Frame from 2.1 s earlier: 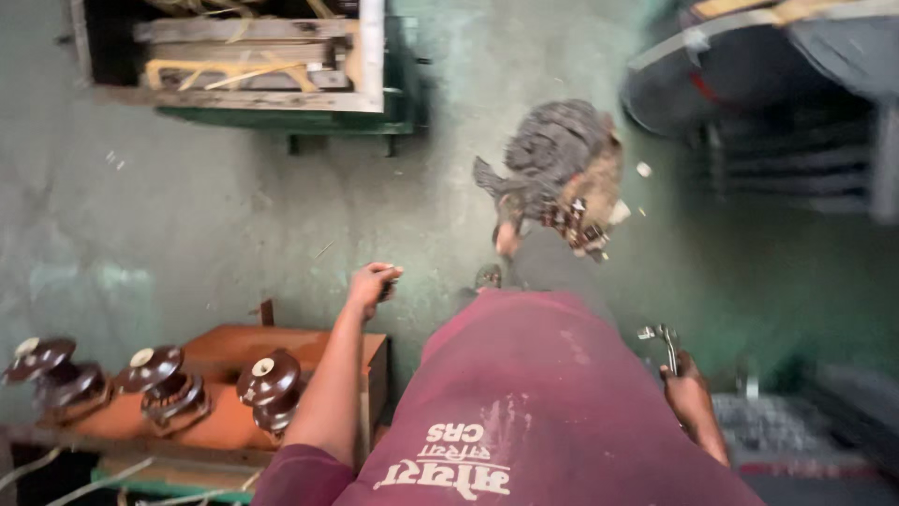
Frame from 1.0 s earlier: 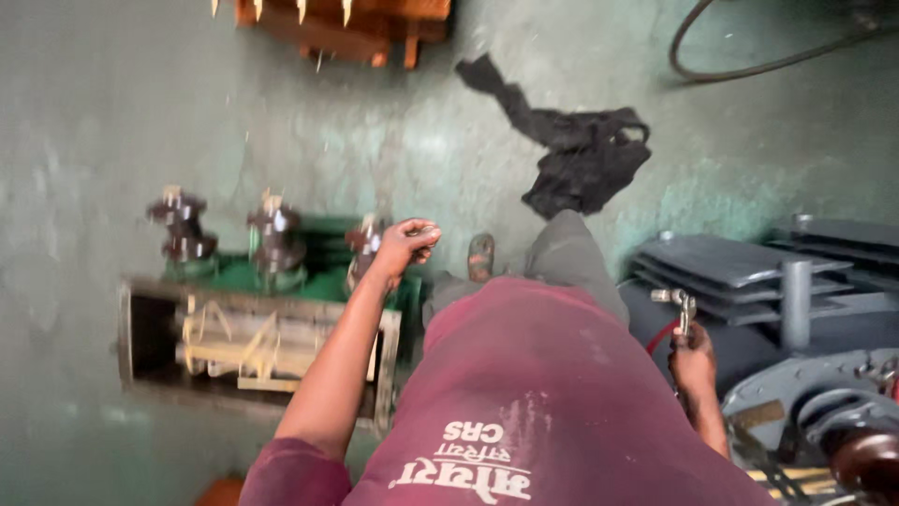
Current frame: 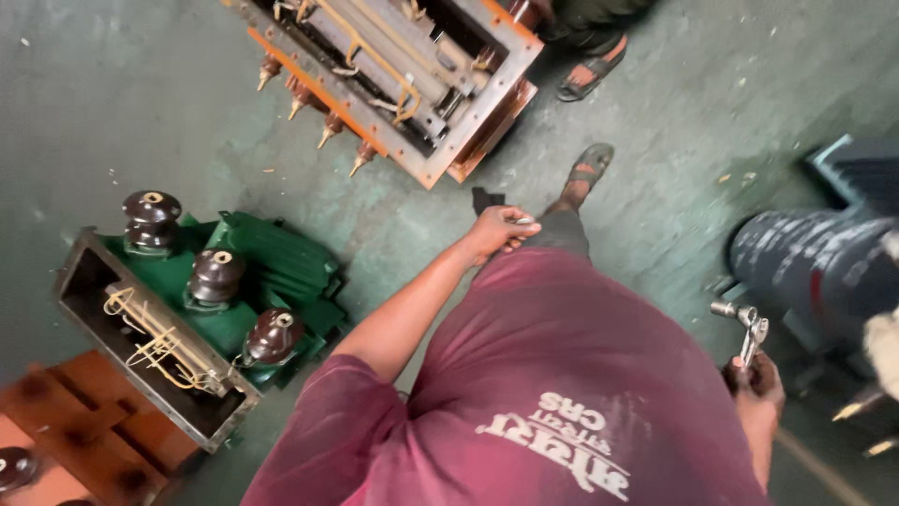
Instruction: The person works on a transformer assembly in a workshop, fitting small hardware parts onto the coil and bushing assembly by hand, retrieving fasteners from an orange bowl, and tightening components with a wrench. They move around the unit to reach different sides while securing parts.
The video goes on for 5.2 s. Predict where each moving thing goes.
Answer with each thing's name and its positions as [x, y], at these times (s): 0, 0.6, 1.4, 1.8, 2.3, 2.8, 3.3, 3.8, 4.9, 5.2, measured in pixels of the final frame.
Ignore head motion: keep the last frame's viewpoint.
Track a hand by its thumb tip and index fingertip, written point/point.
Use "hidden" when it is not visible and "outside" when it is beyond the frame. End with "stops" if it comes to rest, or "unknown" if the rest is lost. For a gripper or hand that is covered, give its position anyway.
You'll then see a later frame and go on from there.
bunch of steel wrenches: [749, 342] [878, 244] outside outside outside hidden hidden hidden hidden hidden
small nut and washers: [521, 222] [611, 103] outside outside outside outside outside outside outside outside
left hand: [537, 225]/[532, 224] [630, 100]/[622, 110] outside outside outside outside outside outside unknown
right hand: [733, 360]/[743, 351] [870, 265]/[880, 251] outside outside outside unknown

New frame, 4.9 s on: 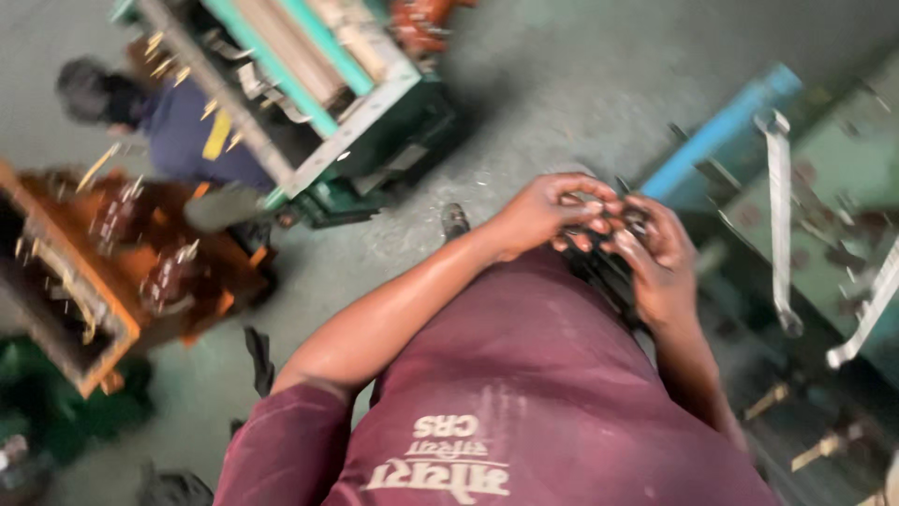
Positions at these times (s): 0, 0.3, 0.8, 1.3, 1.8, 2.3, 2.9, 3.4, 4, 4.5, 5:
small nut and washers: [590, 207] [521, 193] [396, 216] [358, 183] [401, 155] hidden hidden hidden hidden hidden hidden
steel bolt: [632, 222] [578, 207] [509, 176] [437, 102] [420, 131] [409, 132] [418, 127] [424, 129] hidden hidden hidden
left hand: [596, 208]/[609, 199] [515, 189]/[523, 182] [398, 210]/[400, 207] [365, 177]/[365, 177] [400, 155]/[401, 148] [430, 155]/[434, 151] [422, 138]/[425, 139] [421, 140]/[428, 135] [423, 146]/[427, 136] [419, 142]/[424, 131] [416, 137]/[420, 128]
right hand: [621, 238]/[631, 203] [569, 223]/[575, 197] [512, 172]/[516, 169] [441, 109]/[435, 100] [428, 125]/[413, 123] [421, 123]/[406, 123] [421, 122]/[418, 122] [428, 128]/[422, 124] [417, 126]/[413, 117] [414, 121]/[411, 114] [420, 125]/[418, 112]

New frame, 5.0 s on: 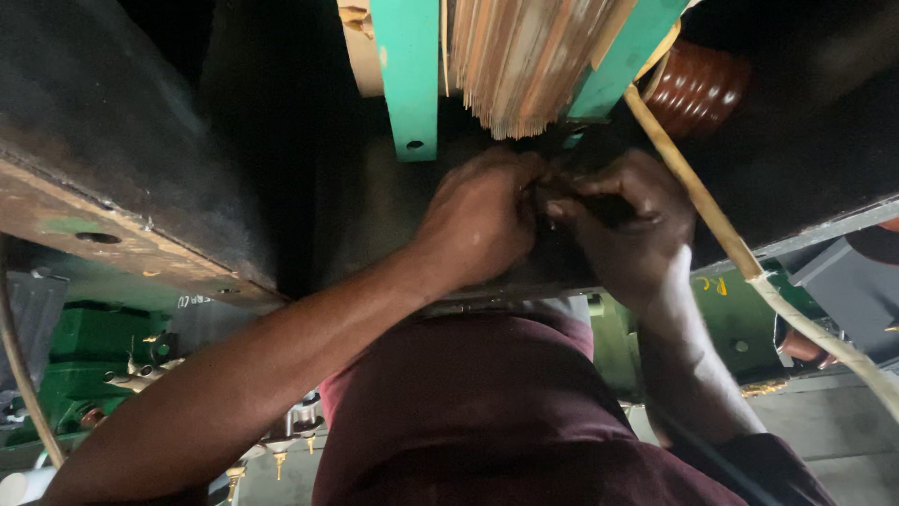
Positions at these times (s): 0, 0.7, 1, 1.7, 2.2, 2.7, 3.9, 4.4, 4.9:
left hand: [528, 198]/[545, 177] [531, 209]/[548, 180] [535, 208]/[553, 183] [539, 211]/[557, 178] [543, 209]/[564, 175] [541, 207]/[561, 183] [557, 213]/[566, 180] [552, 215]/[571, 181] [538, 221]/[558, 175]
right hand: [556, 204]/[578, 190] [564, 208]/[594, 193] [567, 209]/[596, 173] [574, 212]/[594, 173] [575, 215]/[596, 182] [581, 221]/[593, 185] [585, 230]/[614, 184] [592, 224]/[621, 195] [621, 224]/[630, 173]

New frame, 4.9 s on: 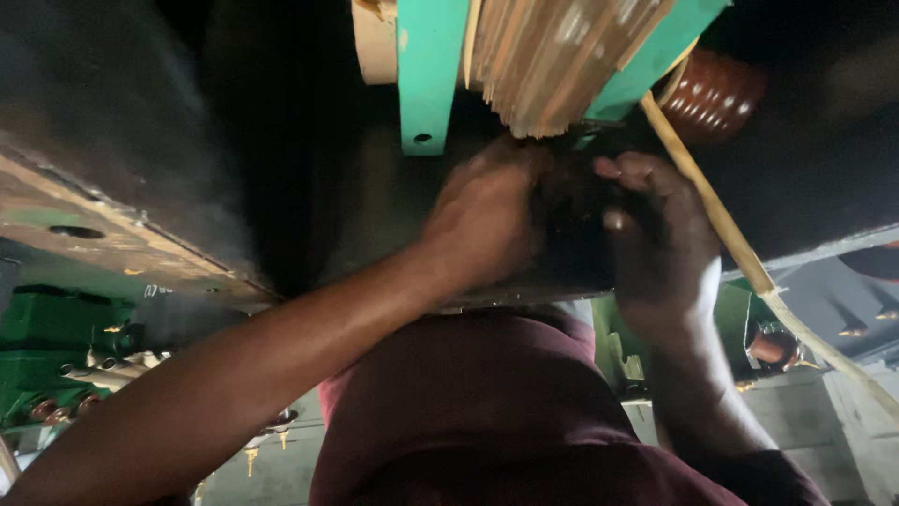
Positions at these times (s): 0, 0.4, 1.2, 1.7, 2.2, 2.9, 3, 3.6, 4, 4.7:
left hand: [522, 212]/[544, 167] [523, 208]/[544, 171] [573, 175]/[548, 134] [558, 133]/[547, 109] [557, 126]/[545, 104] [567, 137]/[551, 108] [561, 133]/[549, 103] [536, 100]/[546, 89] [538, 76]/[541, 71] [483, 193]/[508, 161]
right hand: [604, 219]/[617, 168] [593, 209]/[576, 182] [646, 160]/[637, 135] [646, 126]/[635, 109] [636, 125]/[632, 102] [630, 128]/[626, 104] [629, 129]/[625, 104] [553, 117]/[563, 96] [535, 103]/[559, 81] [539, 246]/[553, 208]

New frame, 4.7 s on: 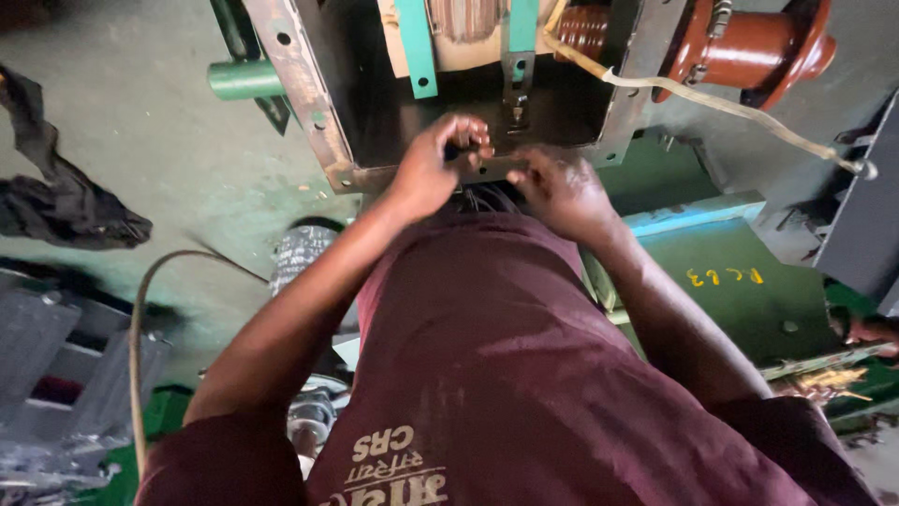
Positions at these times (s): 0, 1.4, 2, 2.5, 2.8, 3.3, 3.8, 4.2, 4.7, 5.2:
dark metal angle bracket: hidden hidden [692, 369] [654, 330] [629, 305] [584, 259] [559, 198] [402, 132] [153, 133] outside
left hand: [473, 161]/[482, 133] [578, 294]/[585, 277] [458, 134]/[456, 124] [338, 171]/[344, 160] [355, 193]/[353, 189] [325, 218]/[326, 211] [255, 239]/[259, 234] [270, 288]/[274, 283] [178, 295]/[179, 291] [40, 347]/[46, 346]
right hand: [510, 178]/[514, 152] [592, 324]/[601, 314] [674, 372]/[675, 374] unknown

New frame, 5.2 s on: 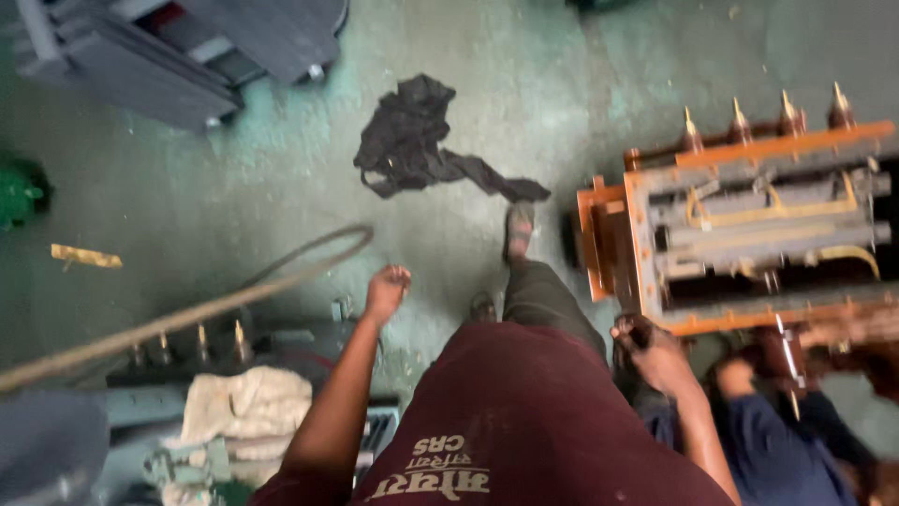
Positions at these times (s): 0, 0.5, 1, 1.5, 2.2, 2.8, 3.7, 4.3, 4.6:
dark metal angle bracket: [635, 333] outside outside outside outside outside outside outside outside
left hand: [416, 267]/[415, 271] [359, 185]/[363, 184] outside outside outside outside outside outside outside
right hand: [615, 332]/[622, 321] outside outside outside outside outside outside outside outside

